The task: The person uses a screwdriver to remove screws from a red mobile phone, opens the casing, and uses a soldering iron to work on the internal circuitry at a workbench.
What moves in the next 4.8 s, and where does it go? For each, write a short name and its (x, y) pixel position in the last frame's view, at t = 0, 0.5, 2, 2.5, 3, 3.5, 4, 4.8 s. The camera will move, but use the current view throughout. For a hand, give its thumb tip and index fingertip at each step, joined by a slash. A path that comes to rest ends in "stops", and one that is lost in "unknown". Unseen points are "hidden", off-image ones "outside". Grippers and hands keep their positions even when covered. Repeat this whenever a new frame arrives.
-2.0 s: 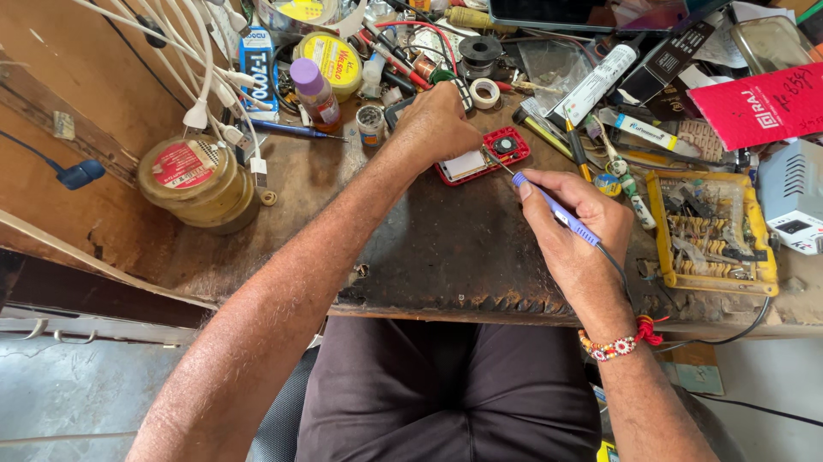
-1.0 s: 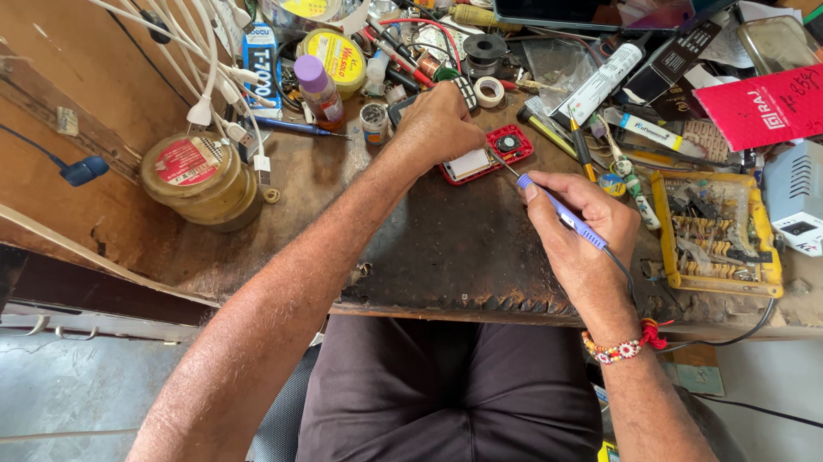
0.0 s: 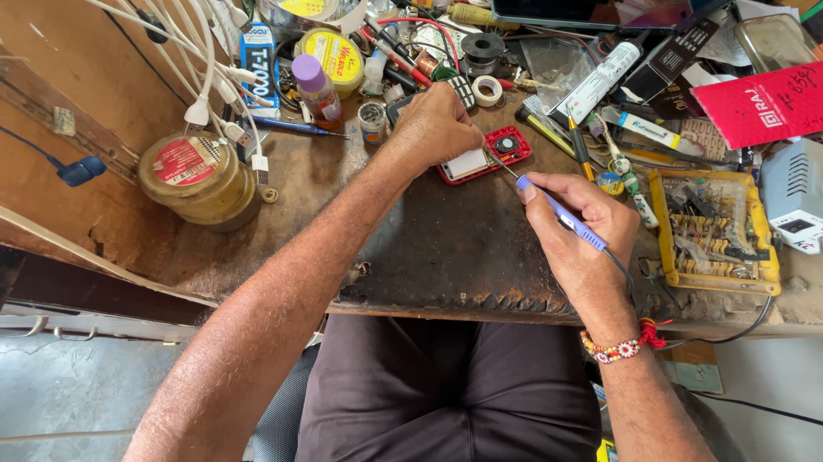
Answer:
left hand: (473, 141)/(456, 139) (476, 141)/(458, 140) (470, 140)/(452, 128) (476, 144)/(455, 125) (472, 143)/(456, 133) (474, 145)/(456, 121) (468, 139)/(456, 126) (469, 145)/(457, 137)

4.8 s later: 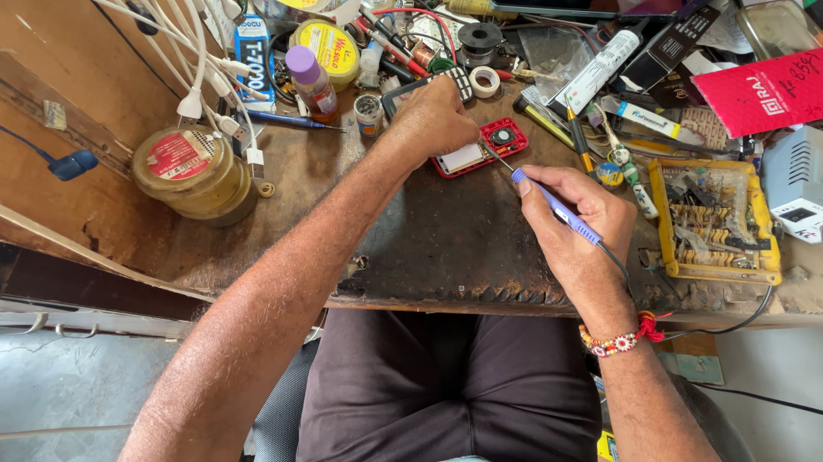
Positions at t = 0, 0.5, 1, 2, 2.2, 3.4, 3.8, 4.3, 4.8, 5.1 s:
purple soldering iron: (550, 200) (551, 202) (552, 203) (575, 200) (589, 193) (616, 187) (581, 185) (556, 170) (546, 173) (542, 176)
opened red mobile phone: (480, 149) (480, 149) (480, 149) (480, 149) (480, 149) (480, 149) (482, 142) (474, 123) stops
small white phone display: (462, 157) (462, 156) (461, 157) (450, 143) (451, 117) (539, 90) (535, 83) stops
left hand: (467, 136)/(454, 128) (467, 134)/(456, 130) (468, 135)/(455, 133) (468, 122)/(454, 117) (470, 91)/(455, 93) (532, 65)/(532, 36) (476, 160)/(472, 107) (463, 147)/(456, 80) (460, 148)/(447, 81) (460, 147)/(446, 81)
right hand: (525, 184)/(526, 170) (525, 186)/(526, 172) (525, 188)/(526, 174) (544, 177)/(549, 166) (566, 166)/(569, 153) (602, 160)/(604, 147) (554, 167)/(551, 156) (532, 152)/(528, 144) (516, 161)/(519, 149) (512, 162)/(515, 151)

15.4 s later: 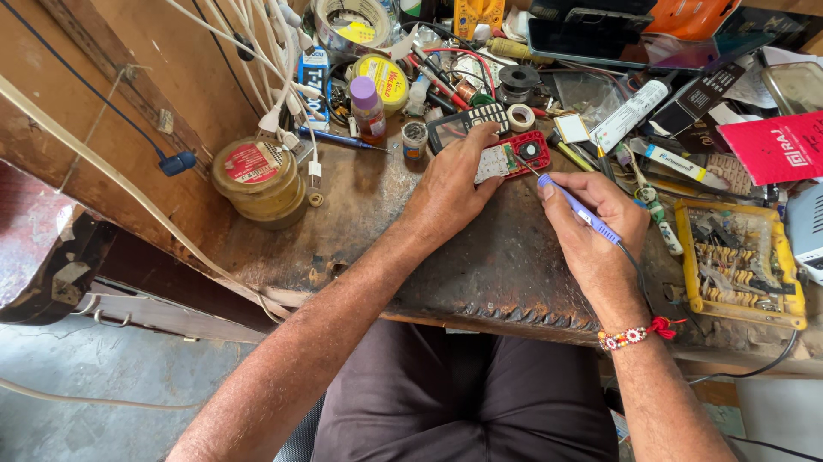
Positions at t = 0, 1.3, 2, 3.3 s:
purple soldering iron: (574, 204) (575, 202) (736, 209) outside
opened red mobile phone: (508, 158) (505, 158) (501, 159) (543, 157)
left hand: (498, 181)/(493, 124) (497, 181)/(492, 124) (506, 173)/(495, 129) outside
right hand: (547, 187)/(550, 177) (551, 185)/(553, 176) (699, 178)/(712, 173) outside

